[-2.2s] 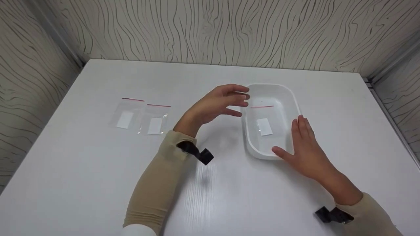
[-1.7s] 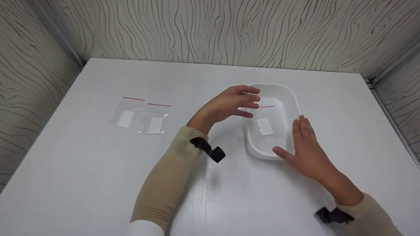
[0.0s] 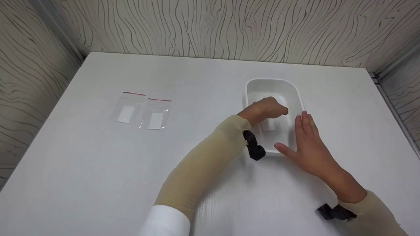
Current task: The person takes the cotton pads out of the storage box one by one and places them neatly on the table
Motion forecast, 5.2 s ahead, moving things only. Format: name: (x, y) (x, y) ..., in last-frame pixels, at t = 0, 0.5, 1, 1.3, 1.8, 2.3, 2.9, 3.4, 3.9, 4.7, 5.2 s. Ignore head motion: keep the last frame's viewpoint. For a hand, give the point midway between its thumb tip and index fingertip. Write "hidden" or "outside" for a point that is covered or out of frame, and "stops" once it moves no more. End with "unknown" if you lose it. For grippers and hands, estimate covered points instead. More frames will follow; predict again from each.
cotton pad in clear zip bag: (267, 121) (267, 121) (270, 120) (271, 120) (278, 116) (283, 116) (283, 114) (276, 113) (276, 111) (278, 110) (280, 107)

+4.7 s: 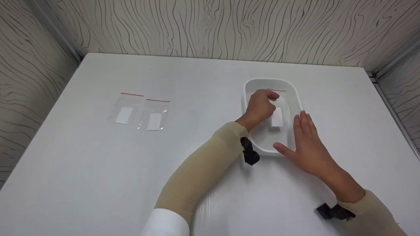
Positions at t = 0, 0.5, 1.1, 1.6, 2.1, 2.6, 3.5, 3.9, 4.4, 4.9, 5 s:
cotton pad in clear zip bag: (277, 110) (278, 107) (275, 103) (273, 102) (270, 103) (266, 105) (255, 106) (246, 108) (234, 112) (221, 113) (218, 113)
left hand: (279, 107) (279, 104) (279, 100) (276, 100) (274, 101) (271, 103) (259, 104) (249, 107) (238, 110) (224, 112) (221, 111)

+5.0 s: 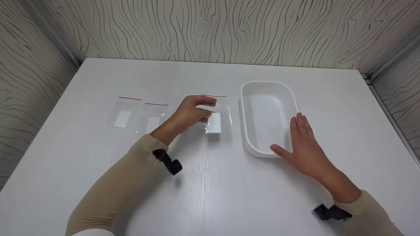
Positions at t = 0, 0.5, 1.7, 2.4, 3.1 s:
cotton pad in clear zip bag: (215, 116) (205, 117) (185, 119) (184, 118) hidden
left hand: (218, 114) (208, 115) (189, 118) (190, 116) unknown

